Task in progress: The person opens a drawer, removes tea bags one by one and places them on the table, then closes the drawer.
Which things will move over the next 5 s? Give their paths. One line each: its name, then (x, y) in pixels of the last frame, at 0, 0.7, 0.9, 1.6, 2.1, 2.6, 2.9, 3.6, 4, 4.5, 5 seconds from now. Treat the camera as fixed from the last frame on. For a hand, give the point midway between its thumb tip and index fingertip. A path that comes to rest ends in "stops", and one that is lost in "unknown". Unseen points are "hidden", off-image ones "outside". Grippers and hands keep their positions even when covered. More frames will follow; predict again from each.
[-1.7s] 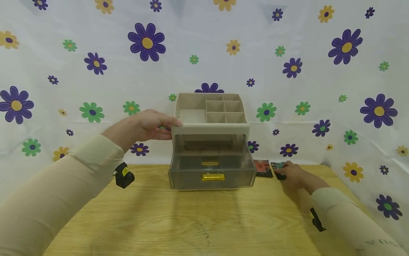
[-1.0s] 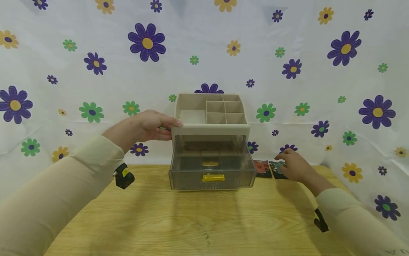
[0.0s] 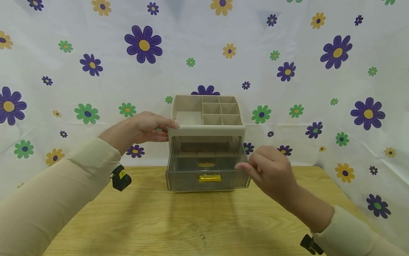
translucent drawer with gold handle: (209, 178) (208, 178) (208, 178) (208, 177) (207, 169) (207, 160) (208, 157) (208, 146) stops
right hand: (236, 167) (200, 172) (201, 172) (201, 173) (200, 165) (200, 153) (201, 150) (201, 143) (202, 143) (204, 156) (201, 164)

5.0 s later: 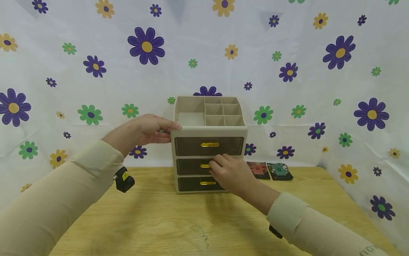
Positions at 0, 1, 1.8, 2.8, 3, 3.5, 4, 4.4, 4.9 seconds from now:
translucent drawer with gold handle: (208, 166) (208, 169) (209, 180) (210, 195) (210, 198) stops
right hand: (203, 165) (204, 165) (204, 174) (205, 189) (207, 193) (208, 196) (206, 196) (205, 189) (209, 173)

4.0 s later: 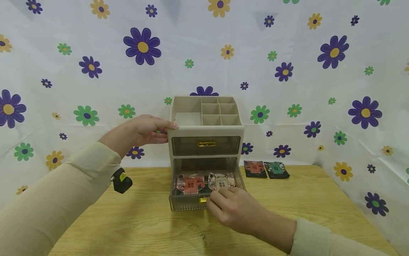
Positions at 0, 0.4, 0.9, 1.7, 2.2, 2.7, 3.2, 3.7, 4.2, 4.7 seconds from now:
beige and black tea bag: (222, 182) (222, 182) (222, 182) (217, 183) (217, 182) (222, 174) (240, 158) (263, 155) (263, 178) (262, 190)
right hand: (203, 196) (202, 189) (207, 172) (208, 179) (208, 172) (213, 161) (233, 143) (256, 140) (251, 162) (249, 175)

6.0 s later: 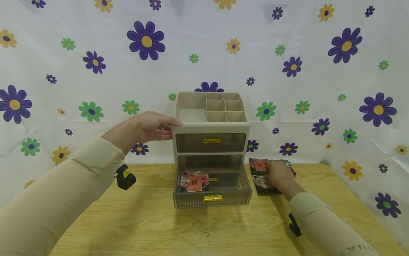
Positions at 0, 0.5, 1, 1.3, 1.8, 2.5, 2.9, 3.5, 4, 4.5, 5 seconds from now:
red and black tea bag: (194, 181) (194, 181) (194, 181) (194, 181) (194, 181) (194, 181) (190, 185) (194, 182) (228, 152) (287, 146) (300, 170)
right hand: (256, 174) (259, 173) (263, 166) (256, 153) (222, 160) (186, 174) (189, 176) (192, 167) (228, 140) (282, 128) (290, 155)

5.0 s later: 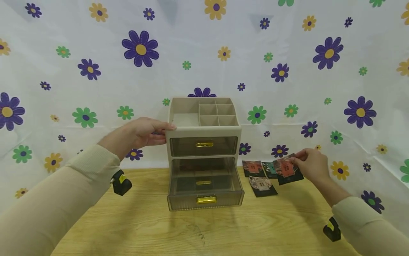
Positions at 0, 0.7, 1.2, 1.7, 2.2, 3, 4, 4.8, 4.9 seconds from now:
translucent drawer with gold handle: (206, 201) (206, 201) (206, 201) (206, 201) (206, 201) (204, 194) (203, 180) (204, 166) (204, 166)
red and black tea bag: (288, 169) (284, 182) stops
right hand: (281, 156) (277, 170) (277, 159) (246, 151) (197, 192) (193, 186) (193, 174) (197, 160) (198, 160)

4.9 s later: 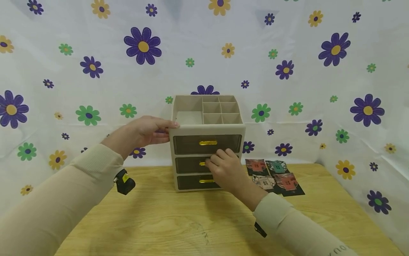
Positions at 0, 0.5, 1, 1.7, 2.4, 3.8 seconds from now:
translucent drawer with gold handle: (206, 182) (206, 182) (206, 182) (206, 182) (206, 184) (207, 213)
right hand: (201, 159) (199, 169) (202, 177) (199, 176) (199, 177) (201, 208)

